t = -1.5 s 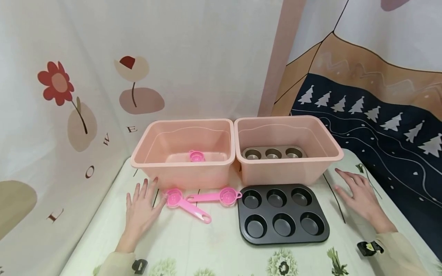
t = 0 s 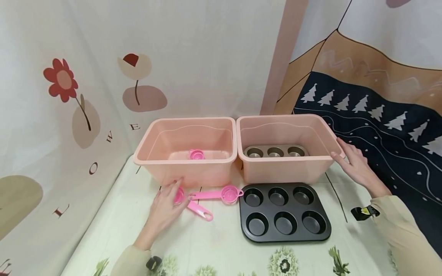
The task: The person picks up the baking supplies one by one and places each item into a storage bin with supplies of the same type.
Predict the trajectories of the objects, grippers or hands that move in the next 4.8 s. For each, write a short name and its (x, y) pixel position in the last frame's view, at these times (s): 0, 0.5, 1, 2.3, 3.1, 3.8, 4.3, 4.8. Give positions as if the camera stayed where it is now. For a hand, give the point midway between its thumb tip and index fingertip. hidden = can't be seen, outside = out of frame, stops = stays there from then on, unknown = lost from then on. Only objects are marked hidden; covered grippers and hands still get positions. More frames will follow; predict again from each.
left hand: (180, 188) (189, 188) (196, 190) (217, 195) (232, 202) (238, 204) (244, 206) (245, 203)

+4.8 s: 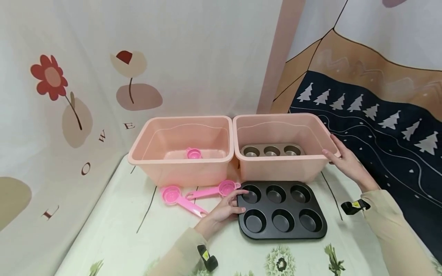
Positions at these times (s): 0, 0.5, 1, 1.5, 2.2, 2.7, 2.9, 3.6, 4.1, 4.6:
black six-cup muffin tin: (280, 209) (282, 212) (280, 215) (281, 213) (286, 210) (297, 207) (297, 204) (295, 186) (293, 170) (288, 157)
left hand: (242, 202) (240, 199) (238, 200) (237, 198) (241, 191) (248, 187) (247, 183) (244, 170) (241, 157) (237, 148)

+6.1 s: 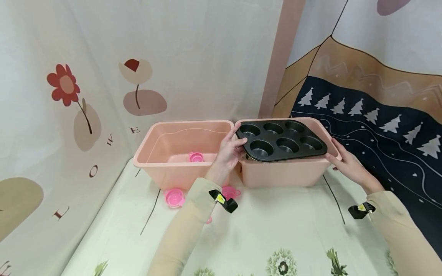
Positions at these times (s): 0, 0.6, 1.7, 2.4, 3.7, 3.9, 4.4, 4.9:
black six-cup muffin tin: (281, 138) (277, 135) (276, 141) (273, 145) (274, 146) (273, 146) (273, 150) (269, 155)
left hand: (237, 131) (241, 123) (248, 124) (252, 128) (254, 134) (254, 133) stops

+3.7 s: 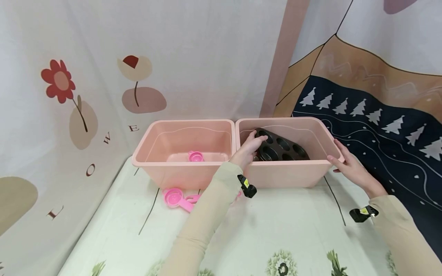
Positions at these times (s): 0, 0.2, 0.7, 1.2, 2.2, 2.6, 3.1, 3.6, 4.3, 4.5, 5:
black six-cup muffin tin: (280, 149) (279, 149) (278, 152) (275, 157) stops
left hand: (255, 133) (255, 132) (256, 132) (258, 131) (249, 130) (242, 129) (232, 133) (223, 133) (206, 133) (200, 134) (187, 138)

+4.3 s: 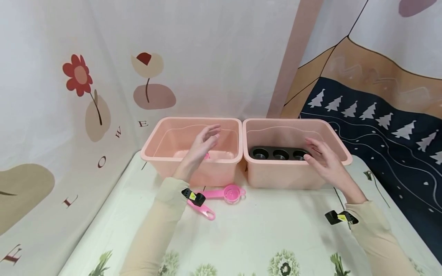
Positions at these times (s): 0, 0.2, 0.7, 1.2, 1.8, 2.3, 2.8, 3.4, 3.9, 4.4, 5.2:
left hand: (213, 131) (207, 131) (195, 134) (184, 135) (165, 137) (151, 139) (142, 141) (141, 146) (146, 142) stops
right hand: (300, 148) (293, 149) (273, 158) (260, 168) (249, 178) (244, 182) (240, 186) (233, 189) (230, 190) (227, 193) (226, 196)

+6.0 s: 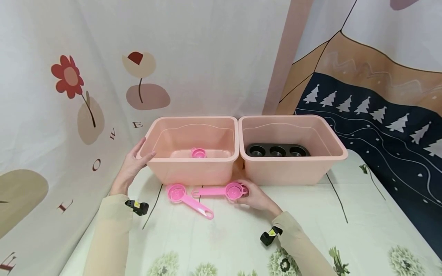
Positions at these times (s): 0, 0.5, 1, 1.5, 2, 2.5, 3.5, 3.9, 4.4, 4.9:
pink plastic egg separator: (224, 192) (223, 193) (220, 192) (218, 191) (218, 189) (220, 185) (221, 177) (219, 172) (216, 163) (214, 161)
right hand: (227, 193) (227, 193) (225, 192) (225, 190) (224, 188) (225, 185) (227, 178) (225, 172) (222, 164) (221, 160)

